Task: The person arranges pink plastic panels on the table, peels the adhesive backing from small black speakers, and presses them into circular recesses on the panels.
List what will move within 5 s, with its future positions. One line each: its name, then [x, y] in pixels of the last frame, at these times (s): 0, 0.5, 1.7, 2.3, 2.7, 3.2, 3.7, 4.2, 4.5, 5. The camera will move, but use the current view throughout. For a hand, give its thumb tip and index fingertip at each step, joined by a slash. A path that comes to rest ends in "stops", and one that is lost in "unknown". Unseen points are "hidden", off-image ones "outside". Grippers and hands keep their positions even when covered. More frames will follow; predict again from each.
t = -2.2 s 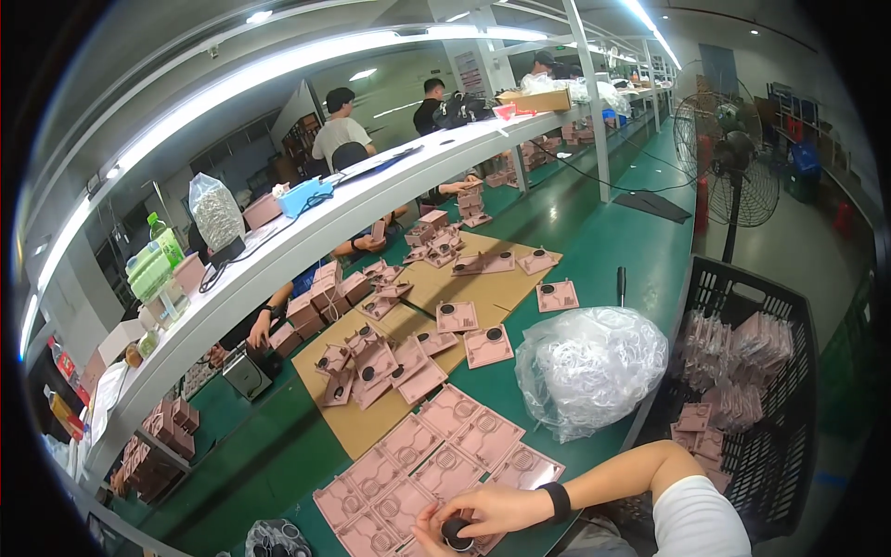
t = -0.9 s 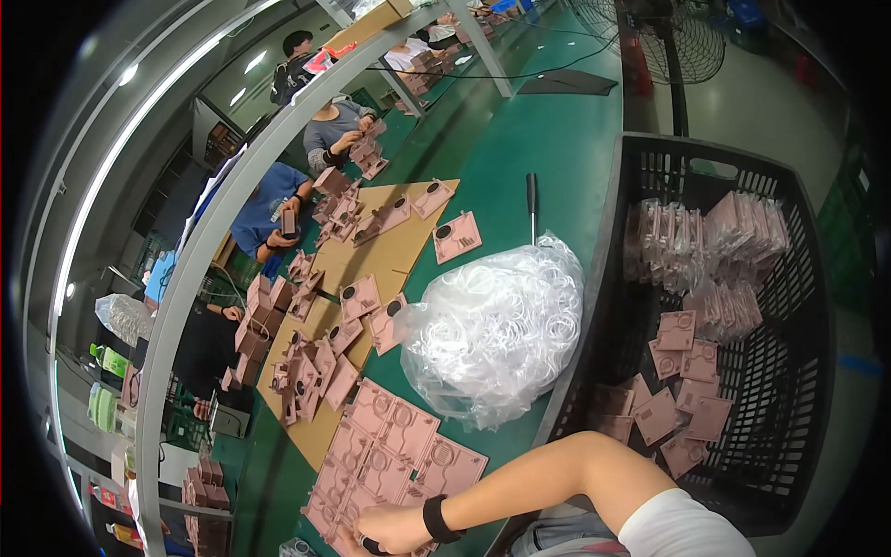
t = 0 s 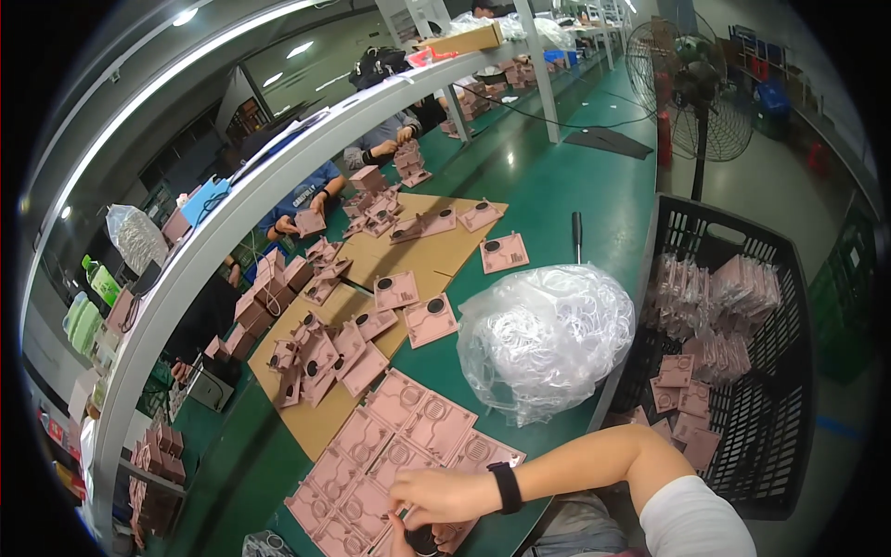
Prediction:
stack of black speaker discs: [420, 538] hidden hidden [417, 537] [401, 537] [385, 517] stops
black round speaker disc: hidden hidden hidden hidden [396, 512] [392, 481] [396, 481] [404, 489] [401, 486] [396, 484]
left hand: [388, 517]/[417, 509] [384, 491]/[411, 484] [381, 536]/[400, 526] [389, 525]/[415, 518] [376, 515]/[397, 505] [398, 499]/[399, 495] stops
right hand: [408, 521]/[396, 509] [394, 547]/outside [393, 508]/outside [412, 534]/[410, 525] [409, 512]/[413, 504] [397, 481]/[403, 476] [406, 489]/[396, 474] [408, 487]/[393, 476] [405, 483]/[390, 468] [411, 494]/[404, 486]

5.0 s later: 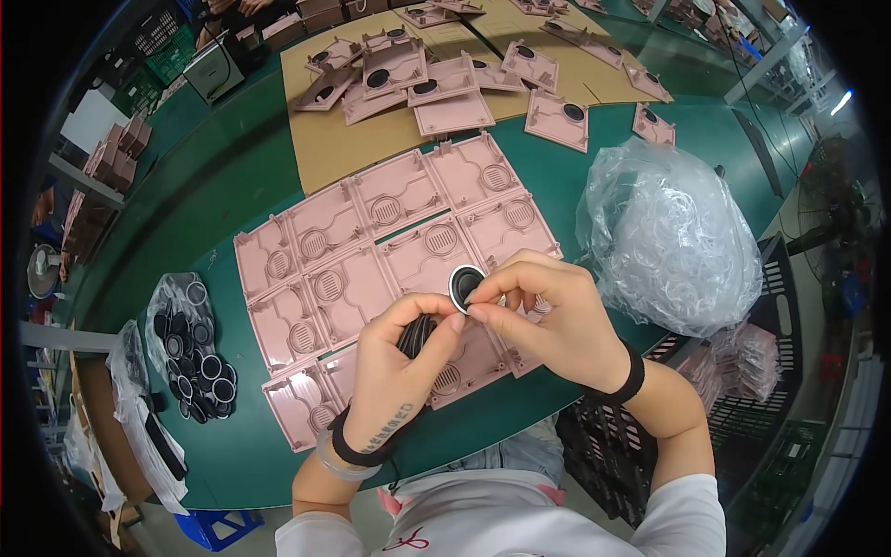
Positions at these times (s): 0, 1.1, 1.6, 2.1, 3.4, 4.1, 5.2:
black round speaker disc: [468, 288] [457, 300] [451, 299] [450, 293] [451, 296] [458, 289] [486, 284]
right hand: [483, 316]/[482, 299] [482, 318]/[484, 301] [481, 321]/[481, 303] [483, 315]/[480, 299] [479, 316]/[481, 300] [480, 317]/[483, 300] [514, 293]/[526, 273]

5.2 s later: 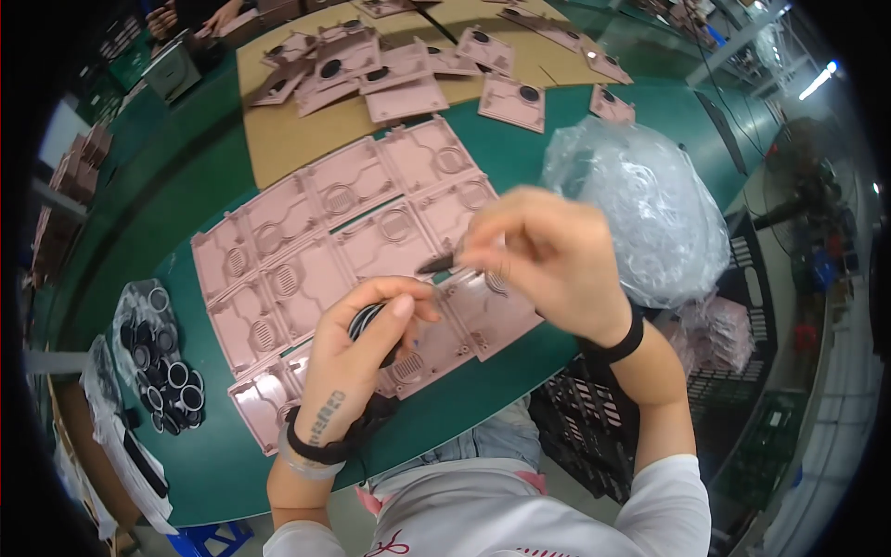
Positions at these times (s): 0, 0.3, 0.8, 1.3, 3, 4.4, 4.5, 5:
stack of black speaker discs: [370, 329] hidden hidden hidden hidden hidden hidden [462, 373]
black round speaker disc: [439, 263] [505, 262] [511, 286] [510, 295] hidden [505, 276] stops
left hand: [414, 301]/[424, 298] [475, 372]/[483, 332] [467, 376]/[483, 334] [463, 382]/[479, 335] [465, 384]/[482, 336] [469, 381]/[484, 336] [469, 382]/[483, 339] [492, 359]/[492, 341]
right hand: [468, 271]/[479, 250] [512, 252]/[518, 248] [519, 269]/[514, 258] [516, 286]/[499, 271] unknown

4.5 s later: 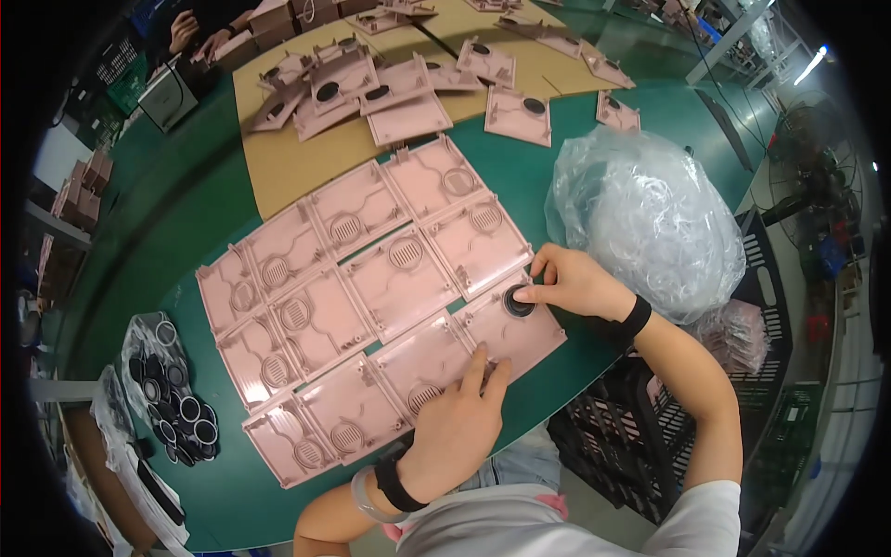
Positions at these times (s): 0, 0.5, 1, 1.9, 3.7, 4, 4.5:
stack of black speaker discs: hidden [482, 401] [429, 353] [419, 353] [424, 345] stops
black round speaker disc: hidden hidden hidden [450, 286] [469, 320] [464, 305] [466, 302]
left hand: [488, 405]/[500, 362] [513, 386]/[512, 367] [403, 304]/[427, 301] [444, 319]/[453, 309] [462, 332]/[454, 331] [455, 326]/[451, 329] [460, 329]/[461, 324]
right hand: [520, 301]/[541, 271] [518, 306]/[541, 272] [464, 349]/[467, 323] [481, 299]/[487, 289] [484, 320]/[479, 309] [490, 303]/[489, 288] [480, 322]/[481, 304]

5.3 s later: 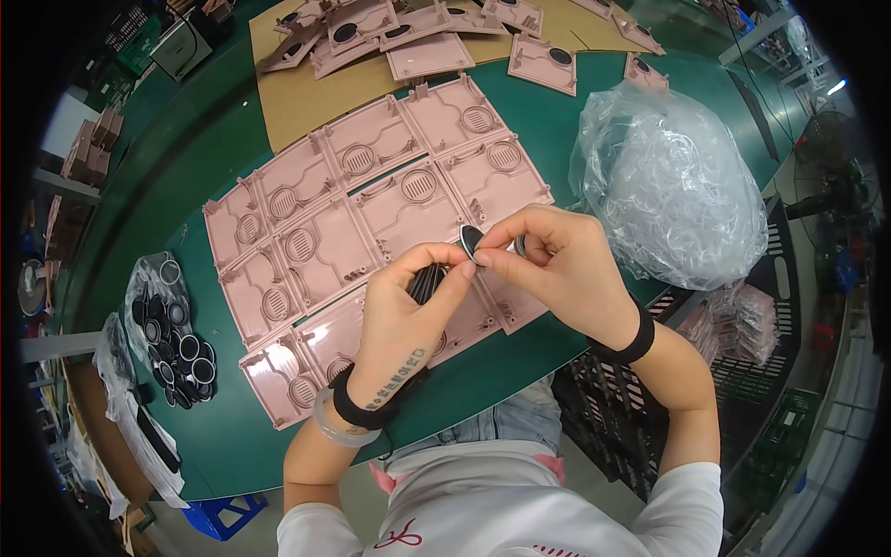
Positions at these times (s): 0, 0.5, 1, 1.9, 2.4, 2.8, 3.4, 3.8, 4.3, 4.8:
stack of black speaker discs: [426, 283] [425, 284] [426, 282] [424, 277] [464, 320] hidden hidden hidden hidden hidden
black round speaker disc: [472, 242] [462, 245] [460, 250] [484, 254] [507, 133] [508, 151] stops
left hand: [469, 266]/[469, 265] [467, 267]/[465, 265] [465, 266]/[463, 266] [463, 268]/[463, 275] [495, 318]/[499, 278] [484, 347]/[492, 296] [471, 353]/[484, 302] [473, 352]/[483, 302] [474, 351]/[483, 303] [485, 356]/[488, 305]
right hand: [489, 260]/[493, 244] [493, 266]/[490, 244] [490, 265]/[489, 247] [549, 213]/[525, 194] [526, 136]/[532, 131] [517, 147]/[523, 151] [520, 151]/[524, 155] [519, 151]/[525, 155] [508, 161]/[528, 148] [499, 164]/[530, 142]

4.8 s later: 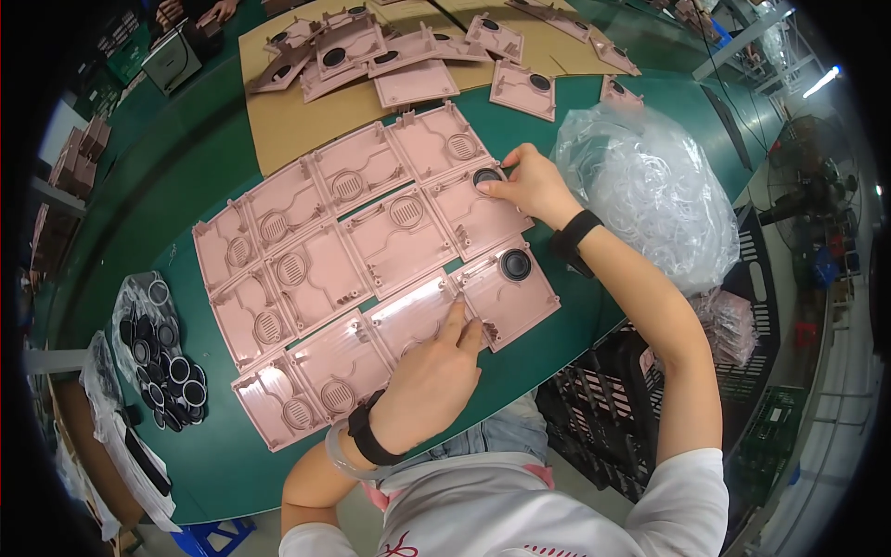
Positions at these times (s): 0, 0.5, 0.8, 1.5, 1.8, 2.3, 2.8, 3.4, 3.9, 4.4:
stack of black speaker discs: hidden hidden [385, 311] [413, 309] [402, 308] [405, 306] [400, 305] [417, 313] [423, 317] [424, 312]
black round speaker disc: hidden hidden hidden [452, 245] [445, 251] [444, 261] [439, 266] [442, 269] [445, 266] [472, 283]
left hand: [473, 373]/[474, 324] [480, 358]/[479, 319] [392, 272]/[407, 257] [442, 278]/[446, 278] [438, 277]/[444, 278] [444, 282]/[447, 285] [438, 282]/[441, 284] [445, 291]/[442, 289] [439, 286]/[436, 292] [453, 298]/[450, 305]
right hand: [481, 189]/[510, 166] [478, 189]/[503, 174] [439, 243]/[451, 233] [470, 249]/[467, 247] [468, 251]/[471, 240] [467, 277]/[468, 265] [466, 289]/[467, 271] [467, 292]/[472, 275] [462, 293]/[468, 273] [520, 247]/[492, 231]

